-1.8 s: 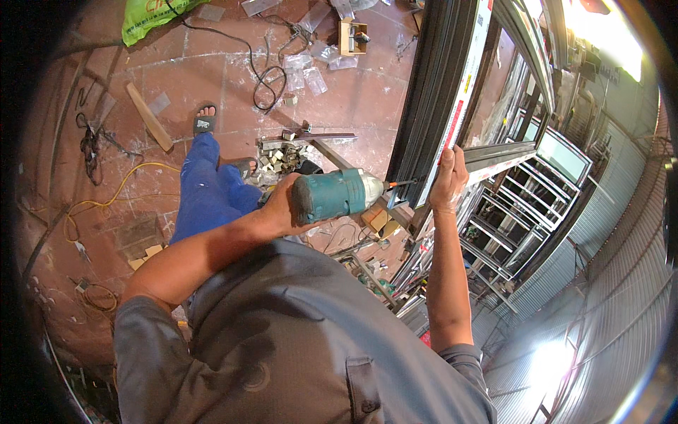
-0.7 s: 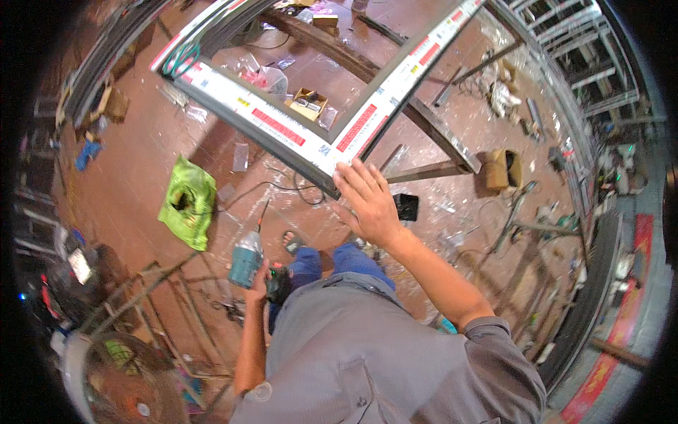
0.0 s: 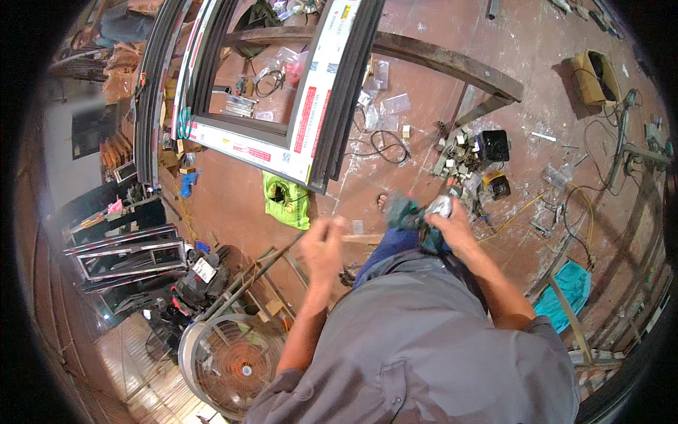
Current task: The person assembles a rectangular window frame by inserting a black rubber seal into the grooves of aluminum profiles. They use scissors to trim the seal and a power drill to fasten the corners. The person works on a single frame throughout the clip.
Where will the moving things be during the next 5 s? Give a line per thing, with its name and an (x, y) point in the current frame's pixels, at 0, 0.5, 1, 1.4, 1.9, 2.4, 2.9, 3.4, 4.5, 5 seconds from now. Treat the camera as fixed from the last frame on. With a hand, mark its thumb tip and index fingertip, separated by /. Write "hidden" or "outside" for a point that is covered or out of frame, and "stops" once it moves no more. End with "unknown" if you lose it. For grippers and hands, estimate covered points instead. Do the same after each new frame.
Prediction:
teal cordless power drill: (432, 215) (508, 221) (493, 228) (489, 215) (493, 217) (480, 211) (492, 209) stops
scissors with teal handles: (184, 121) (184, 121) (184, 121) (184, 121) (184, 121) (184, 121) (184, 121) (184, 121) (193, 114) (185, 137)
left hand: (341, 224)/(339, 221) (303, 187)/(299, 204) (319, 187)/(326, 189) (334, 173)/(283, 141) (310, 157)/(273, 126) (287, 145)/(250, 121) (307, 151)/(265, 126) (324, 146)/(278, 119) (211, 107)/(192, 108) (197, 130)/(195, 130)
right hand: (428, 215)/(439, 197) (504, 224)/(515, 217) (495, 232)/(503, 228) (487, 222)/(497, 218) (482, 225)/(497, 223) (470, 221)/(480, 225) (482, 201)/(483, 204) (482, 214)/(476, 217) (477, 221)/(473, 222) (456, 225)/(456, 227)

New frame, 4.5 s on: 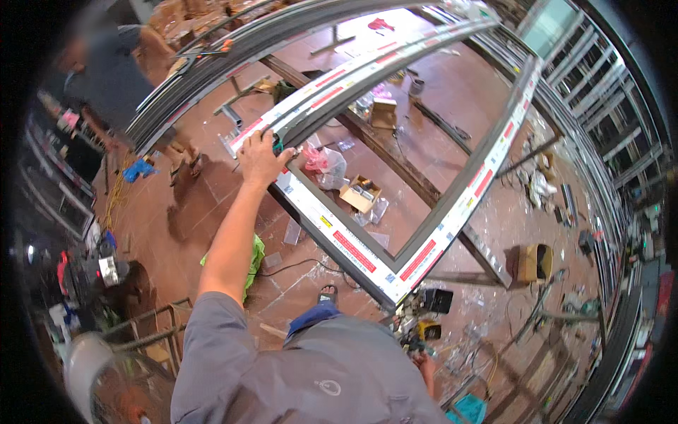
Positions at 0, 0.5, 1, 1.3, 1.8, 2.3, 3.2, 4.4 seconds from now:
scissors with teal handles: (278, 144) (255, 159) (306, 312) hidden hidden hidden hidden hidden
left hand: (292, 153)/(272, 134) (266, 162)/(260, 159) (306, 291)/(311, 300) (344, 322)/(335, 314) (364, 328)/(357, 318) (297, 305)/(294, 303) (207, 280)/(209, 286) (115, 182)/(116, 185)
right hand: (426, 350)/(421, 350) (413, 350)/(410, 352) (432, 332)/(429, 334) (433, 348)/(429, 350) (437, 352)/(434, 354) (400, 220)/(405, 203) (199, 89)/(204, 75) (169, 69)/(174, 68)

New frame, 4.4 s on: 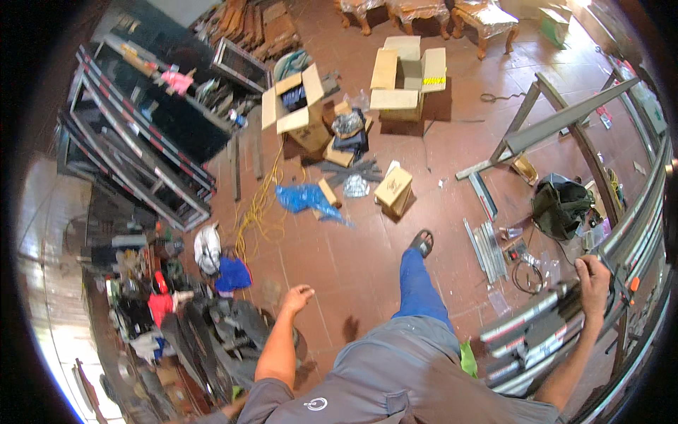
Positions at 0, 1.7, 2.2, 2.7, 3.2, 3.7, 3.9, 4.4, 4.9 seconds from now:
left hand: (313, 287)/(311, 286) (338, 77)/(338, 83) (326, 57)/(328, 62) (276, 29)/(278, 32) outside outside outside outside (277, 0)/(277, 1)
right hand: (582, 263)/(585, 265) (419, 34)/(423, 40) (374, 12)/(377, 16) (343, 10)/(346, 13) (336, 6)/(337, 6) outside outside outside outside

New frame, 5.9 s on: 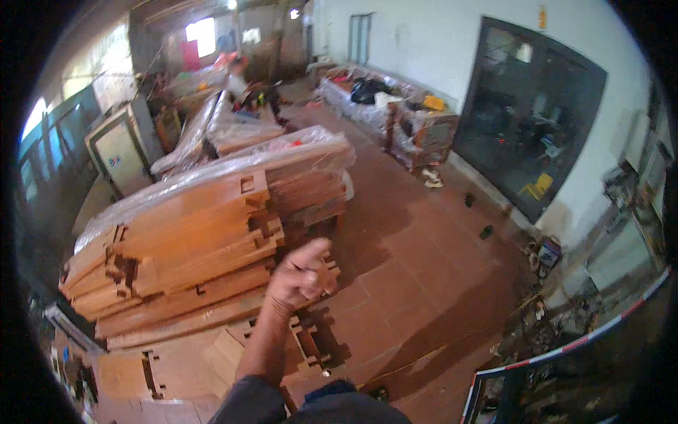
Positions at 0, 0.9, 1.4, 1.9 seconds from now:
left hand: (312, 283)/(330, 254) (388, 215)/(386, 214) (379, 218)/(377, 224) (363, 152)/(359, 156)
right hand: (449, 404)/(444, 407) (465, 228)/(463, 231) (452, 166)/(452, 169) (414, 138)/(415, 141)

